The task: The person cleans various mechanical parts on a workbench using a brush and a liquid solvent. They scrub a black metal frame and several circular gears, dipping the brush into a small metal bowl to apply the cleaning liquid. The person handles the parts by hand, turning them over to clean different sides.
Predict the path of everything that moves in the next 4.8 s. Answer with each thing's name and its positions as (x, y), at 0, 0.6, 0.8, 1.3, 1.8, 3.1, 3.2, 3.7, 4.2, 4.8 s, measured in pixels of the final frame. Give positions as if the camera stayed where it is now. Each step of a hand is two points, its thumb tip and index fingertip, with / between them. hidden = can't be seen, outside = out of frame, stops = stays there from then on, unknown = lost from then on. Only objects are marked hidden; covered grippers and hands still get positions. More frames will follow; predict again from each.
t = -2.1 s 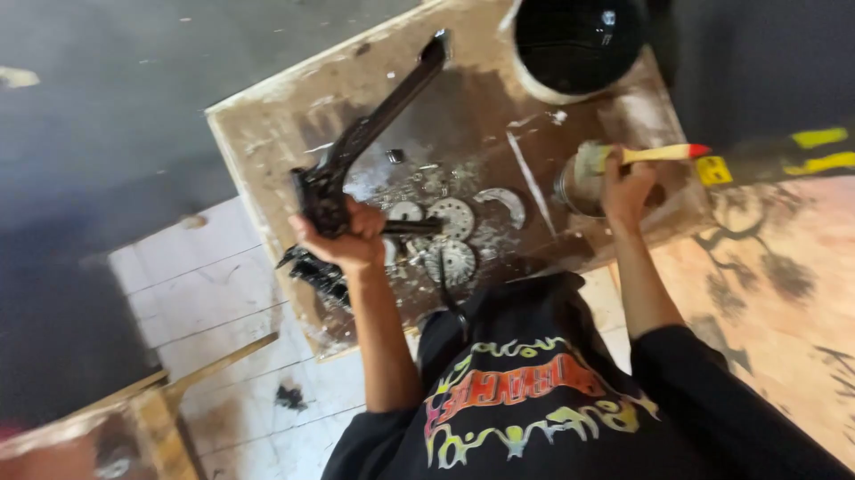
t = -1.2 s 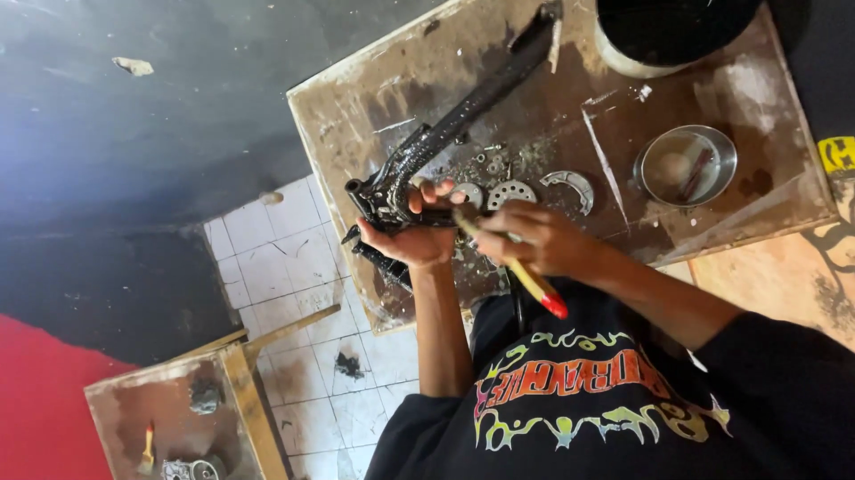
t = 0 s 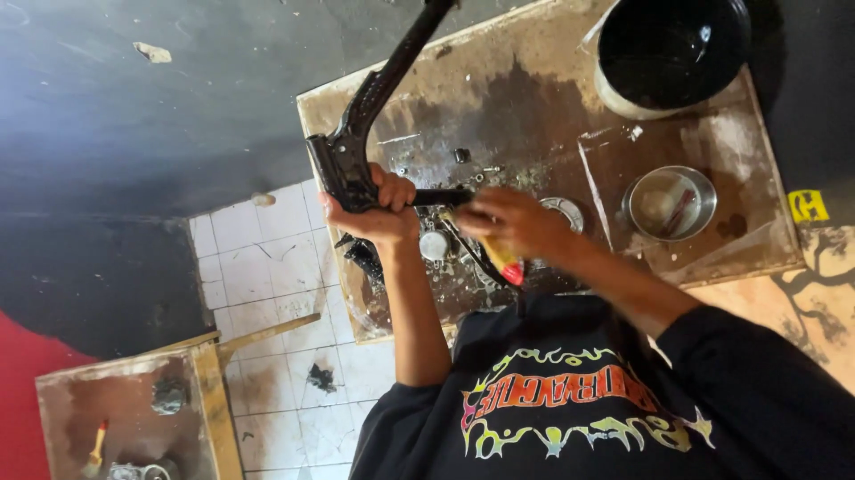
black metal stand frame: (353, 163) (341, 177) (344, 177) (362, 176) (401, 174) (419, 234) (415, 245) (436, 244) (451, 248) (462, 209)
yellow brush with red tip: (494, 249) (533, 167) (511, 187) (505, 204) (512, 132) (653, 211) (645, 202) (647, 185) (705, 188) (589, 207)
left hand: (314, 199)/(376, 183) (308, 217)/(366, 195) (316, 224)/(370, 194) (333, 229)/(384, 197) (356, 226)/(413, 214) (340, 240)/(369, 222) (339, 234)/(358, 231) (361, 256)/(399, 237) (388, 256)/(421, 236) (410, 225)/(430, 208)
right hand: (471, 229)/(450, 225) (500, 179)/(498, 168) (490, 186)/(489, 175) (474, 202)/(475, 185) (482, 154)/(483, 156) (632, 204)/(638, 198) (631, 203)/(631, 194) (623, 186)/(627, 178) (675, 180)/(680, 175) (569, 177)/(573, 167)

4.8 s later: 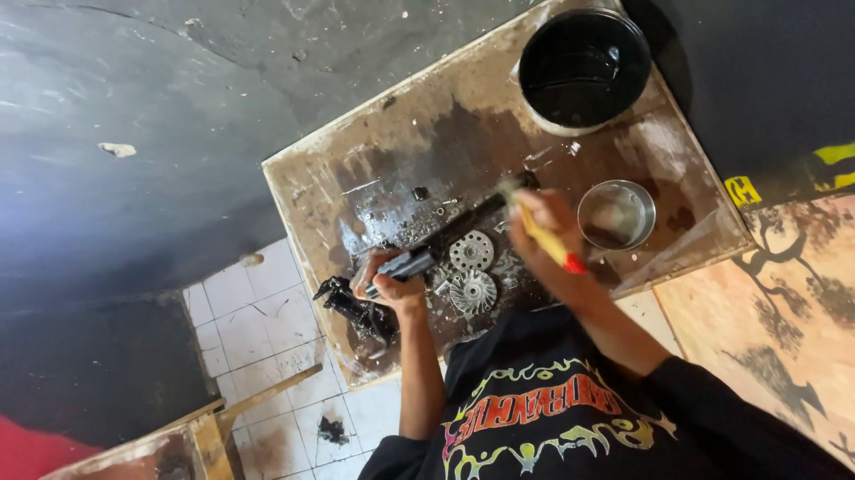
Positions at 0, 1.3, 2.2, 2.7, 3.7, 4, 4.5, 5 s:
black metal stand frame: (427, 251) (390, 256) (400, 304) (420, 297) (417, 292) (412, 290) (438, 255) (470, 250)
yellow brush with red tip: (540, 231) (573, 186) (514, 239) (465, 250) (496, 245) (472, 271) (473, 258) (485, 295)
left hand: (379, 276)/(399, 254) (316, 304)/(339, 284) (338, 303)/(376, 282) (368, 281)/(400, 262) (359, 284)/(386, 246) (362, 277)/(391, 251) (403, 239)/(417, 234) (457, 247)/(484, 240)
right hand: (516, 207)/(518, 197) (535, 161)/(535, 148) (507, 268)/(515, 272) (421, 275)/(415, 263) (469, 295)/(472, 295) (463, 301)/(472, 306) (455, 279)/(459, 274) (505, 293)/(491, 285)

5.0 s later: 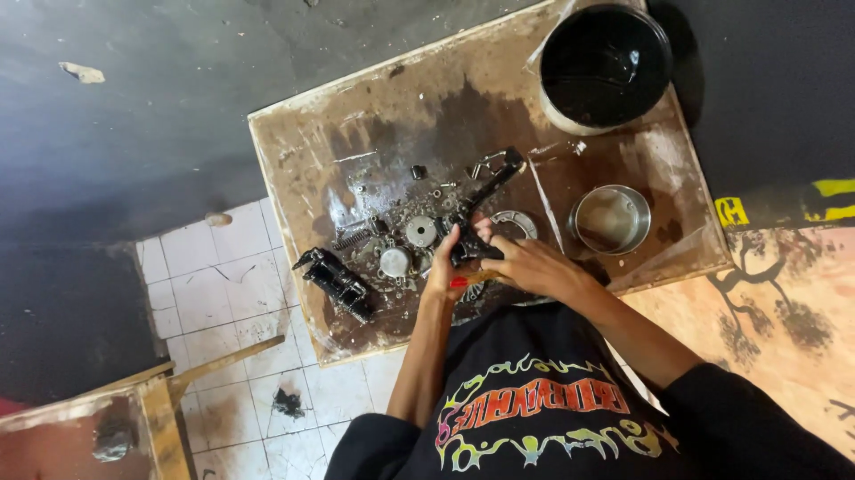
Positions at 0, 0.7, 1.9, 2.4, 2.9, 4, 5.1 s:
black metal stand frame: (468, 229) (465, 246) (458, 254) (445, 252) (451, 252) (450, 255) (436, 234)
yellow brush with red tip: (476, 277) (618, 212) (467, 229) (473, 219) (490, 187) (477, 180) (469, 234)
left hand: (455, 225)/(483, 221) (442, 230)/(473, 221) (437, 238)/(459, 235) (421, 237)/(452, 236) (427, 238)/(454, 247) (431, 244)/(451, 251) (415, 241)/(448, 228)
right hand: (496, 278)/(483, 268) (614, 201)/(609, 197) (458, 233)/(452, 223) (459, 224)/(455, 213) (487, 188)/(483, 178) (477, 168)/(478, 175) (456, 253)/(446, 245)

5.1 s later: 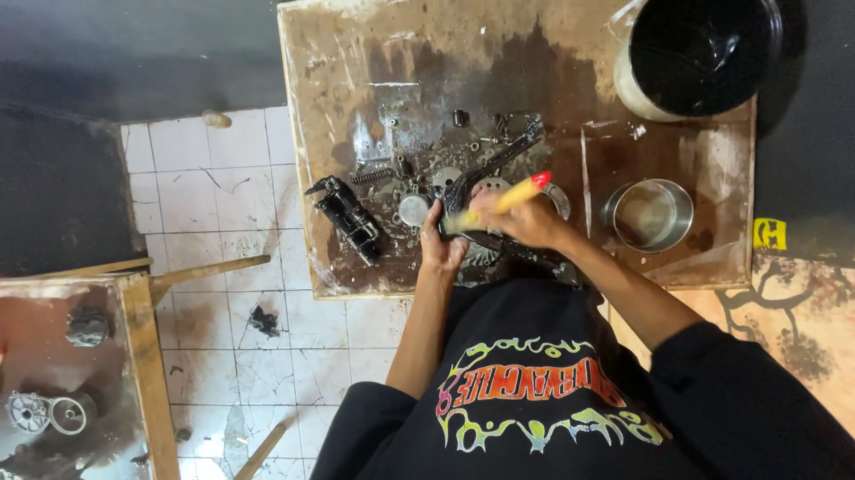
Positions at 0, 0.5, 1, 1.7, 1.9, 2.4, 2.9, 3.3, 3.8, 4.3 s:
black metal stand frame: (460, 195) (456, 200) (462, 196) (461, 215) (462, 215) (507, 187) (518, 188) (499, 211) (490, 213) (491, 212)
yellow brush with red tip: (500, 203) (481, 237) (509, 209) (477, 183) (524, 145) (598, 156) (646, 216) (654, 199) (549, 160) (547, 172)
left hand: (438, 197)/(473, 190) (435, 196)/(474, 187) (443, 211)/(462, 210) (440, 194)/(461, 190) (439, 196)/(462, 192) (517, 194)/(518, 216) (527, 201)/(517, 196) (502, 233)/(496, 222) (471, 235)/(478, 216) (472, 228)/(475, 210)
right hand: (482, 221)/(472, 210) (475, 265)/(463, 259) (489, 216)/(480, 206) (476, 178)/(474, 172) (510, 143)/(503, 143) (585, 159)/(585, 153) (638, 212)/(636, 201) (633, 200)/(635, 193) (539, 155)/(537, 145) (540, 169)/(533, 154)

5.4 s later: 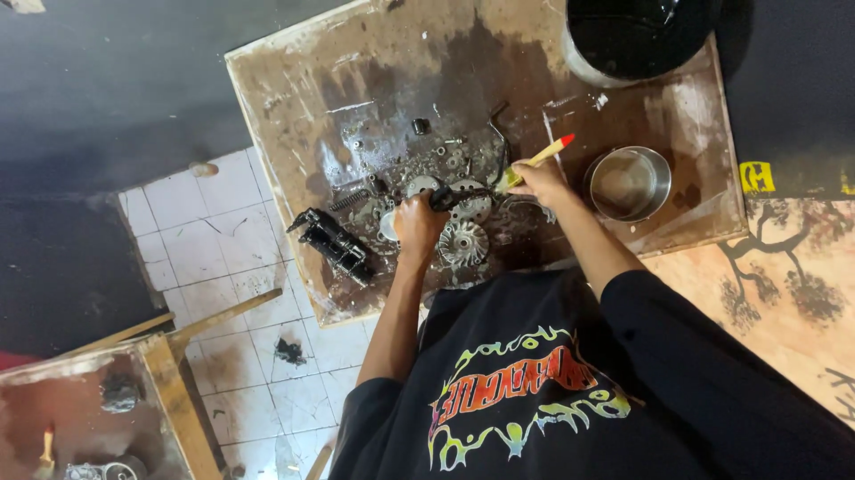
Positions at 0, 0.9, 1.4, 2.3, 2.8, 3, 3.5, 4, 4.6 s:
black metal stand frame: (452, 197) (448, 195) (454, 193) (438, 65) (439, 55) (445, 53) (432, 61) stops
yellow brush with red tip: (537, 160) (486, 139) (487, 135) (607, 174) (605, 176) (609, 177) (613, 179) (589, 179) (580, 188)
perforated silver disc: (470, 203) (470, 203) (470, 203) (470, 203) (470, 203) (470, 203) (470, 203) (470, 203) (421, 207)
left hand: (440, 209)/(436, 193) (442, 208)/(434, 198) (456, 208)/(436, 202) (434, 99)/(424, 83) (437, 62)/(435, 53) (444, 70)/(440, 50) (395, 144)/(384, 139) (401, 219)/(379, 205) (434, 214)/(421, 187)
right hand: (512, 162)/(509, 163) (482, 141)/(482, 141) (491, 139)/(484, 136) (582, 169)/(576, 156) (585, 174)/(578, 162) (585, 178)/(582, 168) (598, 179)/(601, 168) (587, 175)/(584, 162) (568, 187)/(568, 175)

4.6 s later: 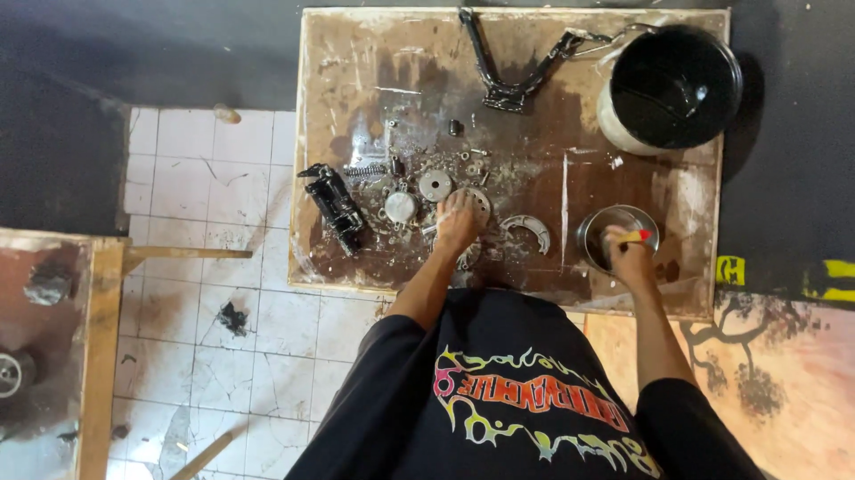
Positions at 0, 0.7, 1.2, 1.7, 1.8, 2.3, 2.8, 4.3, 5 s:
yellow brush with red tip: (625, 237) (660, 254) (699, 243) (546, 208) (504, 237) (497, 251) (530, 208) (554, 238) (645, 218)
perforated silver disc: (469, 208) (471, 214) (461, 203) (509, 200) (509, 195) (512, 192) (510, 184) (497, 176) (447, 204)
left hand: (472, 222)/(468, 193) (469, 215)/(468, 211) (451, 195)/(452, 193) (469, 171)/(513, 156) (463, 170)/(499, 151) (468, 167)/(509, 146) (467, 162)/(514, 143) (484, 165)/(493, 151) (393, 183)/(439, 177)
right hand: (614, 233)/(616, 223) (647, 247)/(648, 235) (683, 223)/(683, 215) (537, 197)/(542, 180) (495, 226)/(493, 208) (486, 230)/(487, 223) (492, 215)/(488, 203) (545, 198)/(554, 175) (652, 244)/(652, 231)

